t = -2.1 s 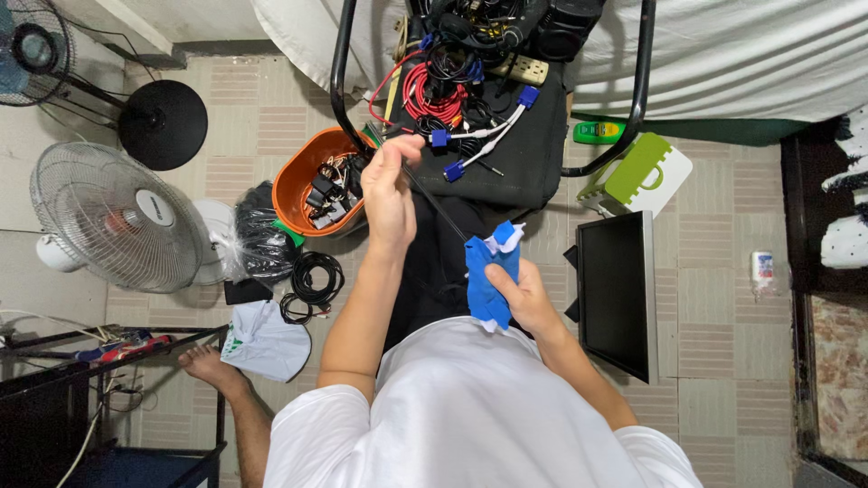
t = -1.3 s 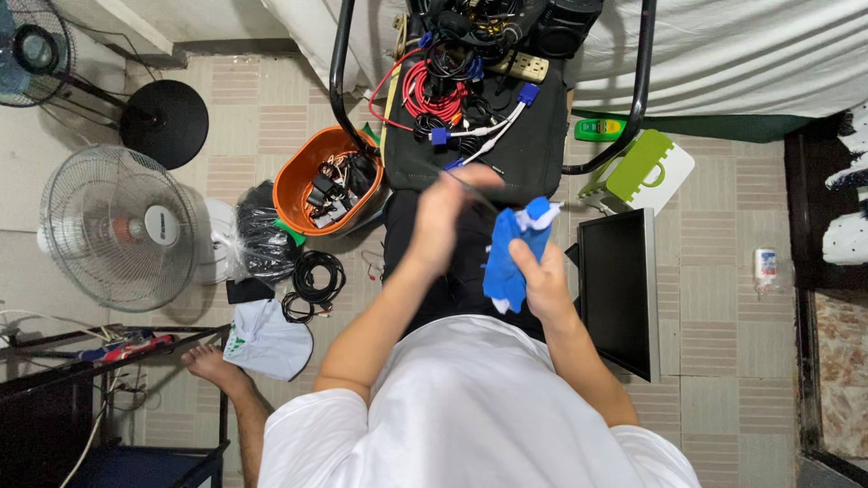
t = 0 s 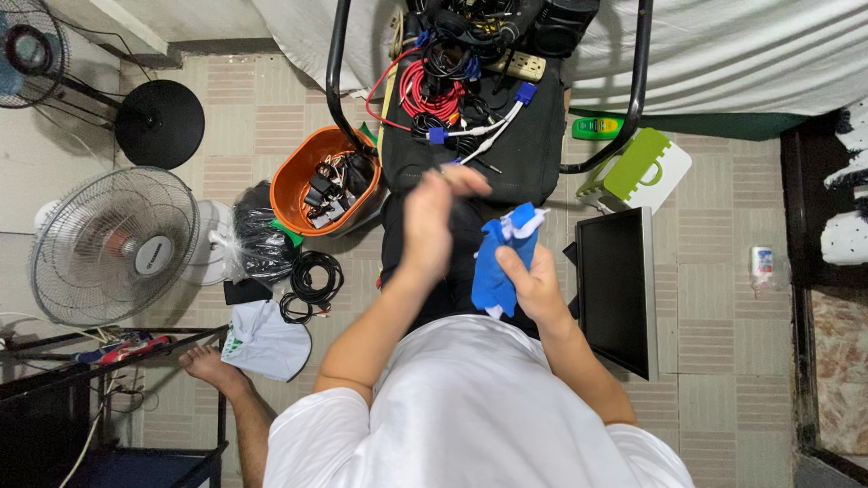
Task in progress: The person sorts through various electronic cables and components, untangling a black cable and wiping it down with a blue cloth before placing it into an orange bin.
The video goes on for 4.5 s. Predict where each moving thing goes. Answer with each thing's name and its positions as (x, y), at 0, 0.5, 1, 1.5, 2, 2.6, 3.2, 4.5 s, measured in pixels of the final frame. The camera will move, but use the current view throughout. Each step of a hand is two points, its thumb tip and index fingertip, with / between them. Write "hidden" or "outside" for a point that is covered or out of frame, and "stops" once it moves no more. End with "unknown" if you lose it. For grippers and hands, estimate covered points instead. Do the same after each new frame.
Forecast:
blue and white cloth: (503, 259) (483, 266) (493, 248) (484, 270) (492, 252) (495, 255) (481, 280) (492, 249)
black cable with red and yellow plugs: (468, 203) (424, 217) (457, 207) (424, 211) (465, 211) (471, 216) (426, 227) (460, 237)
left hand: (437, 176)/(475, 189) (368, 161)/(395, 189) (460, 202)/(497, 203) (378, 163)/(406, 185) (460, 196)/(479, 217) (458, 193)/(488, 205) (353, 158)/(377, 176) (418, 191)/(430, 217)
right hand: (502, 253)/(492, 249) (483, 267)/(470, 261) (496, 238)/(487, 231) (484, 271)/(473, 269) (493, 248)/(483, 244) (497, 251)/(488, 239) (480, 286)/(473, 274) (496, 257)/(487, 249)

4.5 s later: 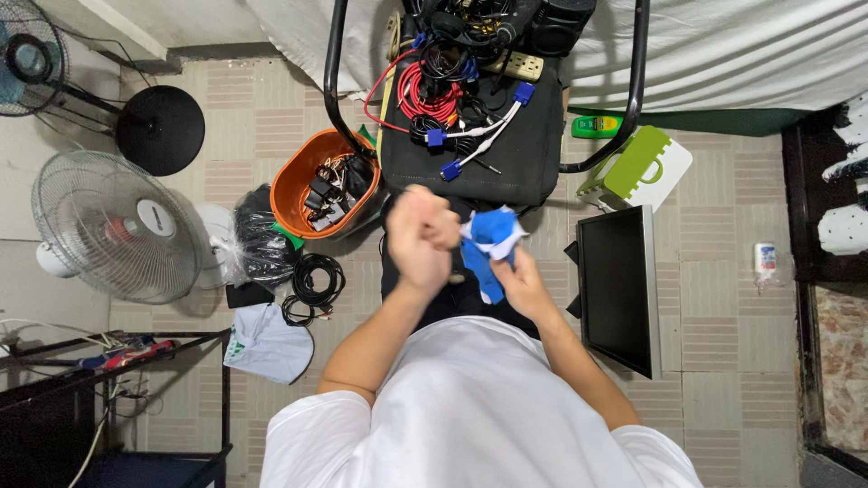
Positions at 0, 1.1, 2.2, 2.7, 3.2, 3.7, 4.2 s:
blue and white cloth: (488, 248) (490, 249) (488, 248) (491, 272) (514, 245) (579, 195) (495, 251)
black cable with red and yellow plugs: (454, 237) (470, 223) (460, 211) (400, 211) (499, 245) (528, 244) (477, 209)
left hand: (410, 192)/(423, 218) (446, 186)/(467, 203) (469, 202)/(495, 212) (321, 167)/(363, 168) (503, 224)/(498, 255) (499, 277)/(481, 296) (469, 185)/(491, 197)
right hand: (492, 256)/(483, 248) (485, 244)/(478, 232) (485, 236)/(475, 228) (490, 268)/(485, 265) (527, 213)/(495, 218) (611, 166)/(590, 164) (496, 240)/(487, 232)

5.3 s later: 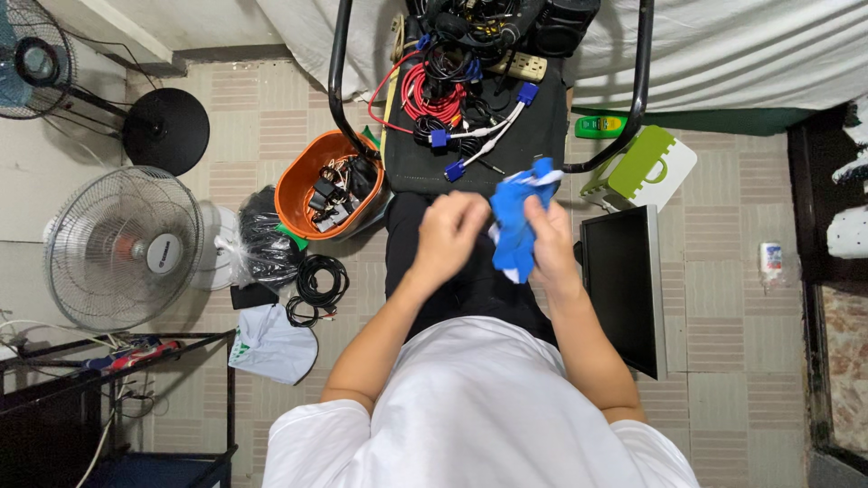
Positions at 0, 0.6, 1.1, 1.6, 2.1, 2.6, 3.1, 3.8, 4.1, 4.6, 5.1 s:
blue and white cloth: (518, 218) (476, 255) (478, 253) (485, 268) (482, 266) (481, 264) (480, 263) (476, 256) (476, 266) stops
black cable with red and yellow plugs: (486, 224) (459, 205) (427, 199) (414, 195) (433, 212) (434, 213) (431, 215) (439, 215) (421, 217) (425, 215) (432, 210)
left hand: (485, 214)/(484, 212) (450, 183)/(468, 187) (445, 190)/(476, 197) (315, 151)/(366, 156) (395, 174)/(418, 190) (395, 183)/(420, 194) (395, 188)/(417, 197) (434, 207)/(452, 219) (378, 187)/(401, 197) (410, 196)/(426, 202) (435, 206)/(451, 217)
right hand: (534, 198)/(514, 195) (478, 240)/(467, 232) (480, 236)/(471, 226) (484, 256)/(474, 248) (483, 252)/(475, 242) (479, 249)/(473, 240) (478, 251)/(473, 238) (476, 241)/(471, 233) (475, 253)/(465, 244) stops

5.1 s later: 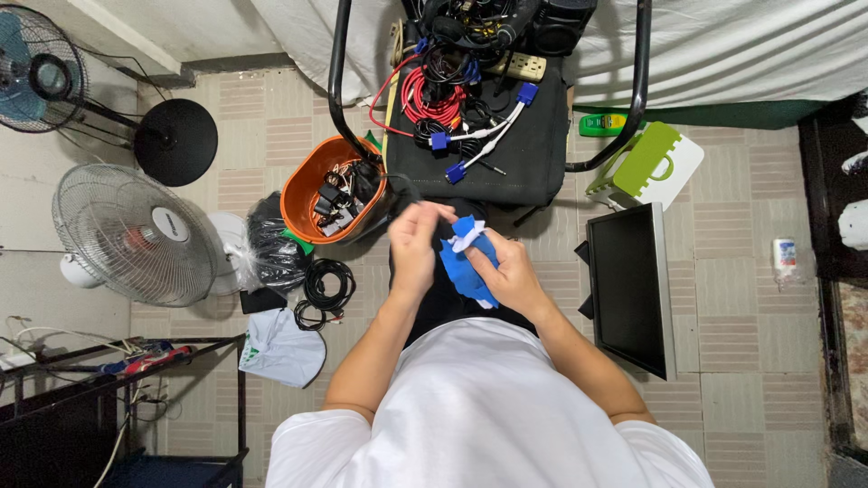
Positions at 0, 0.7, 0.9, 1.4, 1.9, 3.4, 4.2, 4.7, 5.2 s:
blue and white cloth: (468, 260) (468, 267) (471, 273) (466, 272) (471, 263) (474, 269) (494, 246) (588, 193) (534, 150)
black cable with red and yellow plugs: (427, 210) (425, 225) (413, 226) (425, 229) (439, 217) (430, 246) (463, 247) (484, 218) (447, 267)
left hand: (430, 206)/(447, 217) (382, 191)/(401, 203) (342, 185)/(370, 191) (388, 197)/(408, 211) (432, 204)/(452, 222) (363, 193)/(389, 197) (477, 245)/(480, 264) (433, 236)/(433, 258) (448, 245)/(447, 261)
right hand: (468, 248)/(461, 241) (469, 258)/(462, 250) (472, 263)/(462, 253) (468, 263)/(458, 254) (473, 251)/(466, 241) (477, 257)/(470, 250) (497, 252)/(490, 222) (595, 180)/(600, 169) (552, 136)/(550, 129)

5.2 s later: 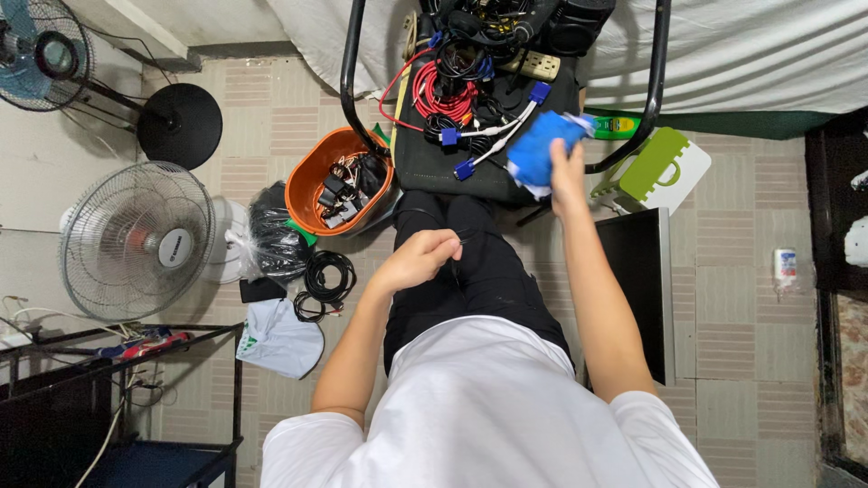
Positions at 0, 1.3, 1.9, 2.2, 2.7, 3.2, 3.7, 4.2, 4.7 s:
blue and white cloth: (545, 150) (527, 148) stops
black cable with red and yellow plugs: (454, 266) (430, 231) (488, 228) (442, 238) (438, 237) (483, 239) (424, 237) (465, 253) (442, 235)
left hand: (456, 243)/(454, 259) (391, 171)/(391, 156) (476, 235)/(491, 246) (418, 193)/(441, 195) (418, 182)/(425, 168) (472, 240)/(484, 256) (398, 199)/(417, 195) (460, 219)/(465, 224) (427, 200)/(444, 209)
right hand: (563, 136)/(560, 129) (456, 265)/(459, 260) (504, 208)/(503, 215) (482, 220)/(477, 236) (456, 265)/(459, 268) (496, 220)/(496, 224) (467, 238)/(464, 248) (483, 261)/(486, 262) (493, 224)/(493, 236)

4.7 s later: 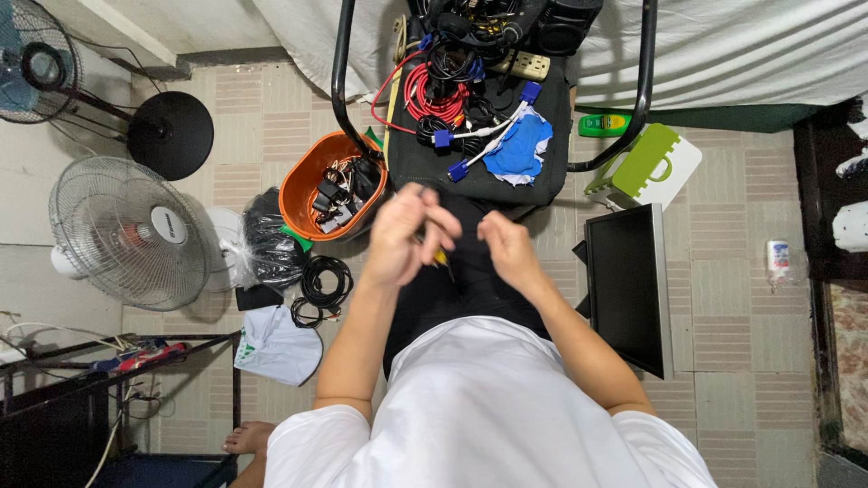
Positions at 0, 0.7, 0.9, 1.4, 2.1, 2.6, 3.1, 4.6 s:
black cable with red and yellow plugs: (434, 233) (474, 248) (462, 239) (431, 223) (419, 202) (473, 234) (471, 241) (491, 233)
left hand: (418, 198)/(435, 207) (470, 241)/(480, 262) (451, 229)/(462, 248) (428, 192)/(434, 188) (393, 170)/(410, 181) (475, 212)/(477, 224) (467, 205)/(483, 231) (473, 216)/(479, 231)
right hand: (484, 222)/(484, 235) (509, 218)/(509, 222) (507, 208)/(503, 218) (451, 274)/(457, 276) (481, 268)/(485, 271) (468, 269)/(477, 260) (479, 214)/(480, 212) (509, 195)/(501, 191)

